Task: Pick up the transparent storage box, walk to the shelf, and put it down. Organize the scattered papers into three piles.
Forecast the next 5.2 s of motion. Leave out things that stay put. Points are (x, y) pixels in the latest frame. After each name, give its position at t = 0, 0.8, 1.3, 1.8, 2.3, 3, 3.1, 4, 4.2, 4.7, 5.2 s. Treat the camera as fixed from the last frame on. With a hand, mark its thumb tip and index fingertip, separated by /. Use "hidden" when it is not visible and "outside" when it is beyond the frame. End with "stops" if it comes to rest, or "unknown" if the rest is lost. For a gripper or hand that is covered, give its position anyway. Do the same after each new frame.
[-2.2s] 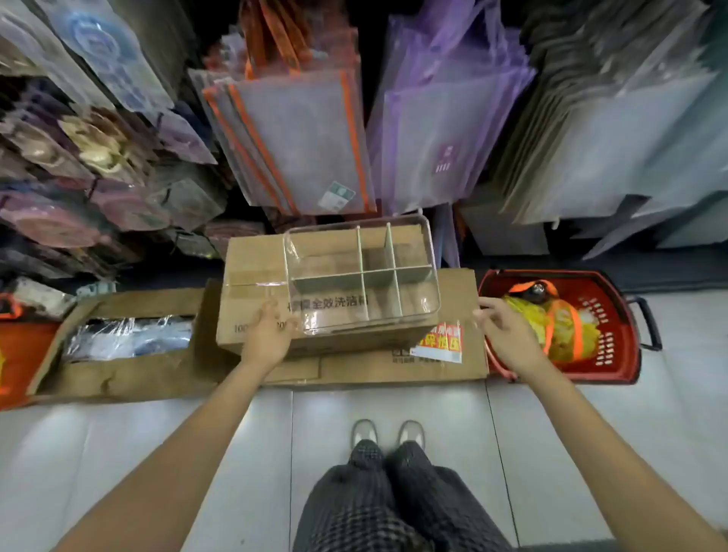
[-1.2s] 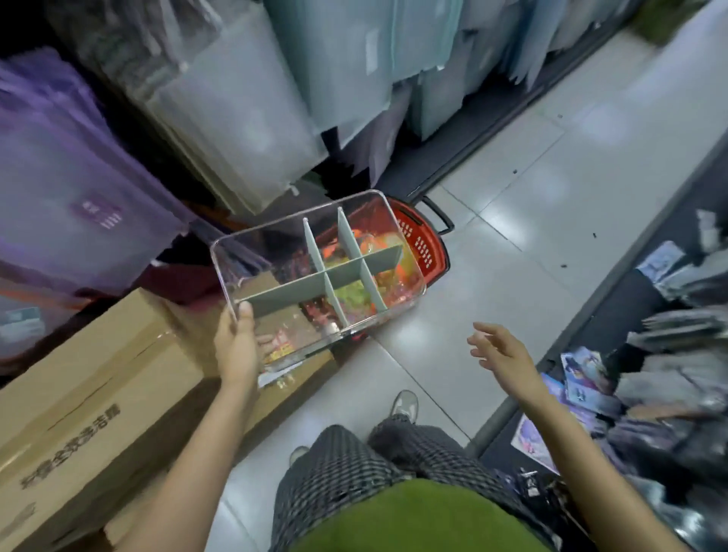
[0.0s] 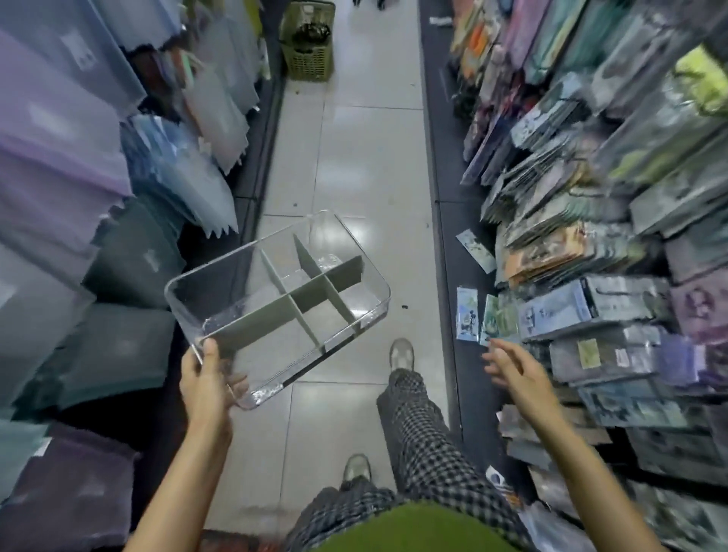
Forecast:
transparent storage box with dividers: (280, 305) (326, 26) outside outside outside outside outside outside outside outside outside
left hand: (210, 340)/(213, 337) (285, 25)/(281, 37) outside outside outside outside outside outside outside outside outside
right hand: (494, 349)/(485, 340) (447, 16)/(441, 21) outside outside outside outside outside outside outside outside outside

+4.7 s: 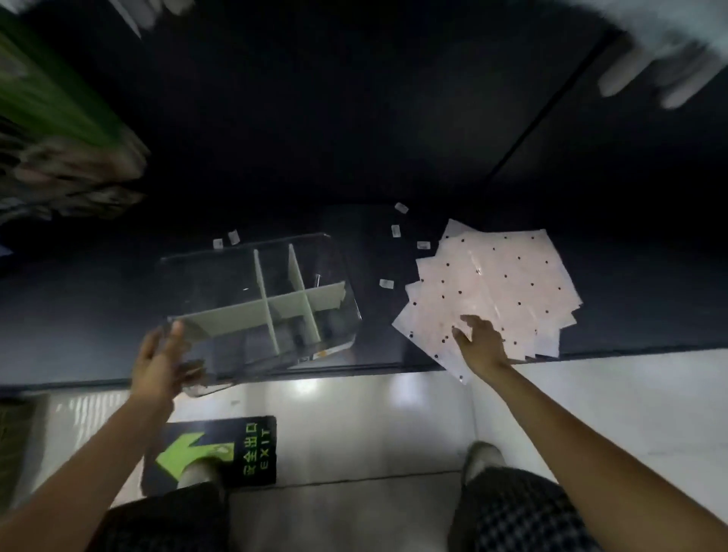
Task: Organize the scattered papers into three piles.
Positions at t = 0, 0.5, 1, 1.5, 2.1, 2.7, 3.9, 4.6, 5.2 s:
transparent storage box with dividers: (259, 310) (241, 286) (228, 287) stops
large dotted white bag: hidden hidden hidden hidden hidden (492, 300) (359, 316) hidden hidden
large dotted white bag: hidden hidden hidden hidden hidden hidden (455, 303) (362, 317) (380, 324)
small dotted white bag: hidden hidden hidden hidden hidden hidden hidden (510, 297) (411, 342)
left hand: (180, 326)/(180, 328) (179, 296)/(188, 298) (266, 304)/(259, 286) (316, 345)/(306, 311) (366, 363)/(365, 340) (389, 335)/(388, 316) (383, 298)/(368, 283) (309, 333)/(298, 322) (406, 333)/(400, 311)
right hand: (456, 330)/(462, 319) (442, 321)/(447, 297) (468, 316)/(482, 294) (491, 327)/(486, 328) (484, 325)/(493, 312) (463, 300)/(458, 286) (432, 315)/(423, 298) (503, 304)/(504, 290) (431, 349)/(416, 328)

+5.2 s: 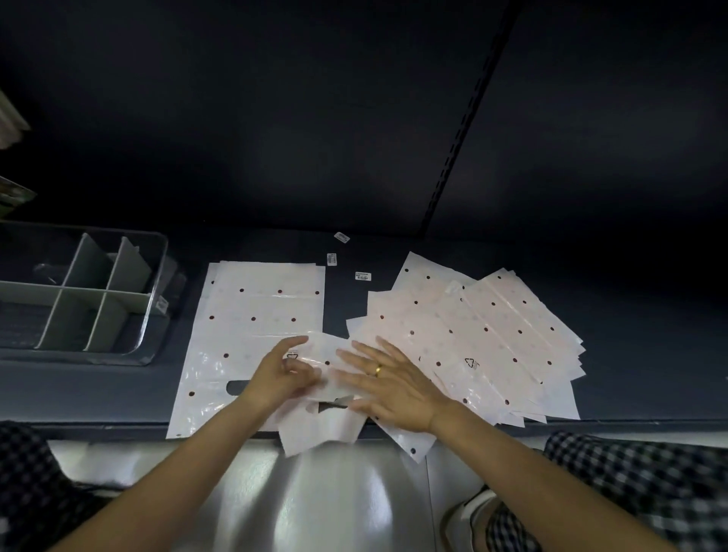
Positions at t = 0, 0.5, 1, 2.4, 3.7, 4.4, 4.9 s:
small dotted white bag: (326, 387) (361, 381) (340, 360) (331, 364) stops
large dotted white bag: hidden hidden hidden (496, 313) (233, 353) (229, 340) (229, 340)
small dotted white bag: hidden hidden hidden hidden (501, 331) (496, 325) (390, 342)
left hand: (319, 372)/(316, 343) (333, 404)/(336, 360) (313, 371)/(300, 333) (305, 376)/(289, 345) (279, 377)/(263, 336) (316, 356)/(302, 330) (315, 331)/(310, 329)
right hand: (351, 397)/(333, 366) (439, 361)/(434, 329) (422, 377)/(415, 343) (449, 318)/(436, 301) (495, 320)/(513, 296) (478, 322)/(473, 314) (384, 400)/(369, 387)

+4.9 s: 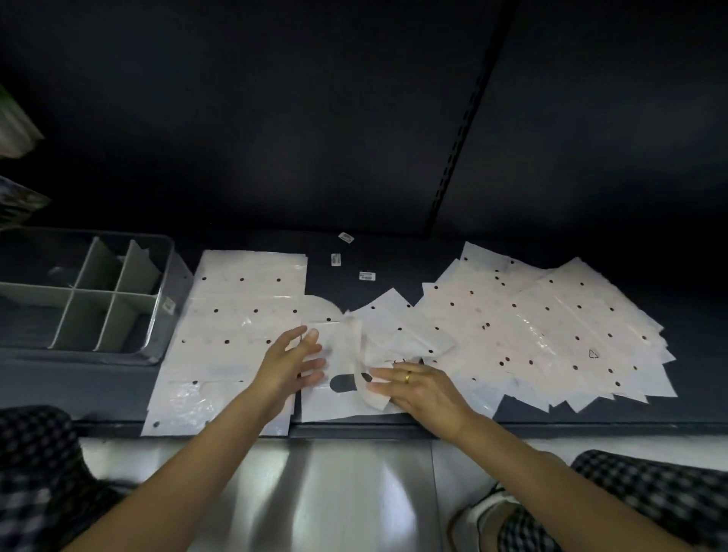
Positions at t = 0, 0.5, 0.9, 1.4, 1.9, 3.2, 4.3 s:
small dotted white bag: (392, 341) (392, 356) (404, 359) (383, 375) (350, 382) (335, 379) (351, 352)
left hand: (317, 331)/(312, 329) (339, 354)/(341, 347) (368, 364)/(378, 351) (318, 402)/(317, 397) (328, 395)/(325, 409) (310, 369)/(318, 359) (367, 373)/(368, 345)
right hand: (387, 400)/(371, 387) (398, 380)/(394, 370) (407, 307)/(418, 284) (405, 306)/(418, 316) (359, 316)/(361, 324) (413, 306)/(418, 294) (524, 327)/(518, 325)

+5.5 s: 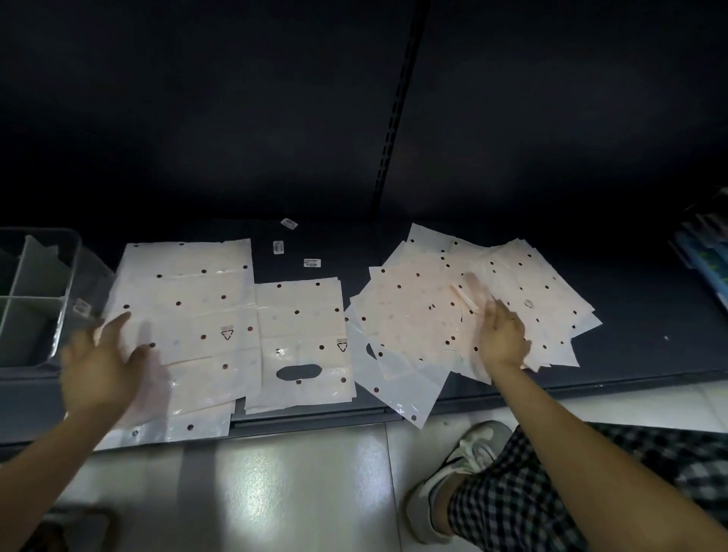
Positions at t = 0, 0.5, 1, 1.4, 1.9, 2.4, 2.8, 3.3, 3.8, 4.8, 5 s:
small dotted white bag: (500, 310) (307, 343) (304, 347) (304, 347) (304, 347) (304, 347) (304, 347) (304, 347) hidden hidden hidden
large dotted white bag: hidden (507, 309) (514, 304) (454, 289) (307, 352) (175, 331) (165, 346) (162, 346) (155, 346) stops
small dotted white bag: hidden hidden hidden hidden hidden hidden (482, 310) (475, 313) (293, 349) (300, 358) (300, 358)
large dotted white bag: hidden hidden hidden hidden hidden hidden hidden hidden hidden (390, 296) (302, 321)
left hand: (141, 351)/(125, 320) (287, 347)/(283, 320) (191, 384)/(179, 348) (219, 346)/(212, 322) (244, 346)/(241, 349) (79, 378)/(74, 366) (115, 376)/(95, 358) (183, 396)/(166, 357) (278, 393)/(276, 346) (293, 336)/(278, 297) (252, 308)/(259, 294)
right hand: (495, 304)/(495, 304) (331, 376)/(312, 354) (497, 330)/(511, 323) (436, 302)/(428, 303) (327, 368)/(317, 342) (468, 334)/(482, 321) (470, 326)/(476, 322) (464, 314)/(460, 311) (304, 400)/(285, 385) (348, 322)/(335, 306) (287, 384)/(266, 367)

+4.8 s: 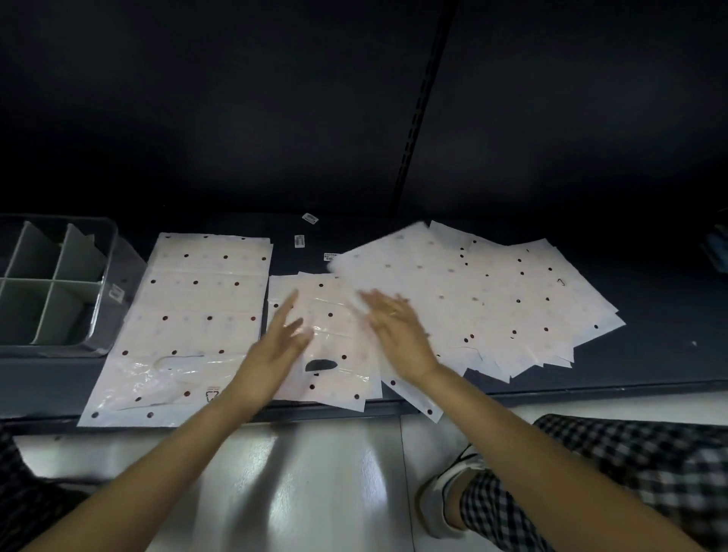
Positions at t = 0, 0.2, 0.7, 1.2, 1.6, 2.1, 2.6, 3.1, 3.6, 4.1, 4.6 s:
large dotted white bag: (409, 290) (323, 312) (270, 319) (200, 330) (190, 328) (190, 328) (190, 328) (190, 328) (190, 328) hidden hidden
small dotted white bag: hidden hidden hidden (494, 320) (413, 312) (313, 338) (320, 336) stops
large dotted white bag: hidden hidden hidden hidden hidden (532, 303) (532, 303) (490, 304) (320, 332) (264, 309) (203, 318)
left hand: (316, 325)/(302, 287) (277, 297)/(283, 284) (181, 314)/(192, 278) (117, 371)/(116, 352) (274, 369)/(281, 339) (254, 355)/(246, 325) (287, 391)/(286, 349) (307, 355)/(312, 332) (259, 314)/(273, 321) (194, 311)/(212, 282) (141, 352)/(141, 323)
right hand: (368, 314)/(355, 299) (307, 373)/(287, 356) (455, 315)/(471, 292) (462, 305)/(458, 307) (374, 316)/(369, 315) (350, 371)/(343, 367) (475, 332)/(492, 316) (438, 303)/(432, 294) (330, 396)/(316, 393) (463, 302)/(479, 284) (475, 303)/(469, 306)

